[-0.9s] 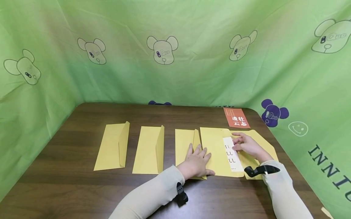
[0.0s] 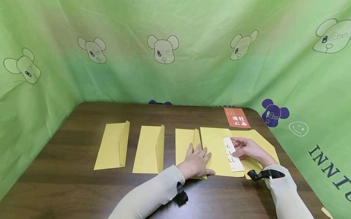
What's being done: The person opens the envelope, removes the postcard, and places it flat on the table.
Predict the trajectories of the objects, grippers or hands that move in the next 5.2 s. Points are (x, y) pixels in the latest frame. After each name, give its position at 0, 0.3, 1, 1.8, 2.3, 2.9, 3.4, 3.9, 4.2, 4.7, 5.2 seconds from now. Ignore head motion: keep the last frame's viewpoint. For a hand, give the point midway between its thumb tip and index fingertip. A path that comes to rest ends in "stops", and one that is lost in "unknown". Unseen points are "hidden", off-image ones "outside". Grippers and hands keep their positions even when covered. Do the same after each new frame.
white "TIME WILL TELL" postcard: (233, 155) (232, 154) (233, 153) (235, 152) (237, 152) (237, 152) (239, 151) (241, 151) (245, 148) (242, 138) (236, 133)
right hand: (241, 146) (241, 148) (243, 147) (249, 147) (252, 148) (255, 150) (257, 150) (260, 150) (265, 149) (260, 142) (254, 136)

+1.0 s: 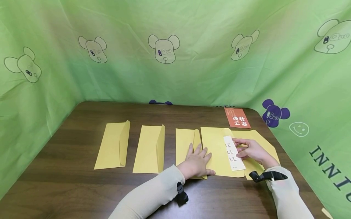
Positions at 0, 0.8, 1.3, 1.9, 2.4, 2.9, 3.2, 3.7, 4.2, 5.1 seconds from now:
white "TIME WILL TELL" postcard: (233, 153) (236, 152) (237, 152) (238, 152) (240, 152) (242, 151) (245, 148) (242, 138) (237, 133) (230, 126)
right hand: (243, 147) (250, 147) (253, 148) (255, 150) (258, 151) (261, 150) (265, 149) (261, 142) (255, 136) (248, 129)

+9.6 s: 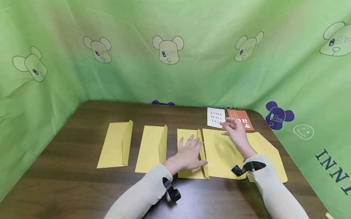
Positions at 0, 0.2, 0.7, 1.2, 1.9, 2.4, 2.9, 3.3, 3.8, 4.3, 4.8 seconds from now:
left hand: (214, 152) (205, 152) (193, 161) (193, 165) stops
right hand: (234, 121) (226, 128) (211, 146) (203, 156) (199, 161) (207, 159) (215, 159) (216, 158) (216, 158) (216, 157) (214, 153)

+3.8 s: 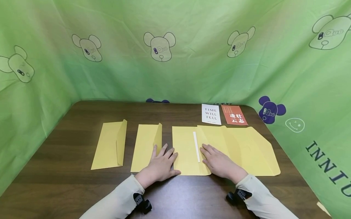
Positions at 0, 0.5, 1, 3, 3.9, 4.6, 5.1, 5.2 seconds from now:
right hand: (211, 154) (211, 154) (209, 149) (208, 140) (207, 142) (207, 147) stops

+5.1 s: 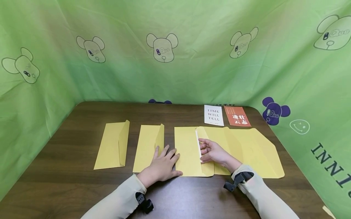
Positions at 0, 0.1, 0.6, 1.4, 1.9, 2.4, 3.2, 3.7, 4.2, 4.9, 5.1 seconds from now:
white postcard with green stripe: (199, 147) (199, 147) (199, 147) (201, 148) (203, 149) (204, 149) (205, 150) (208, 150) (212, 152) (216, 152) (216, 151)
right hand: (208, 149) (209, 149) (210, 150) (214, 151) (217, 152) (218, 152) (222, 152) (226, 153) (232, 155) (239, 154) (241, 151)

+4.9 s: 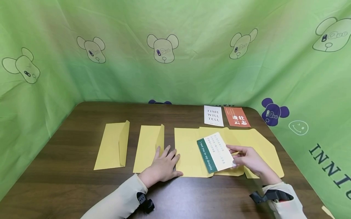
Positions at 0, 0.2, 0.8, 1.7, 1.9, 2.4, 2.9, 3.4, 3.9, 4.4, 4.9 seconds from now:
white postcard with green stripe: (216, 153) (216, 151) (218, 157) (218, 157) (218, 156) (218, 157) (219, 156) (214, 153) (210, 155) (207, 147) (200, 132)
right hand: (239, 154) (240, 152) (239, 150) (239, 156) (234, 156) (229, 156) (239, 153) (237, 149) (233, 156) (230, 148) (222, 136)

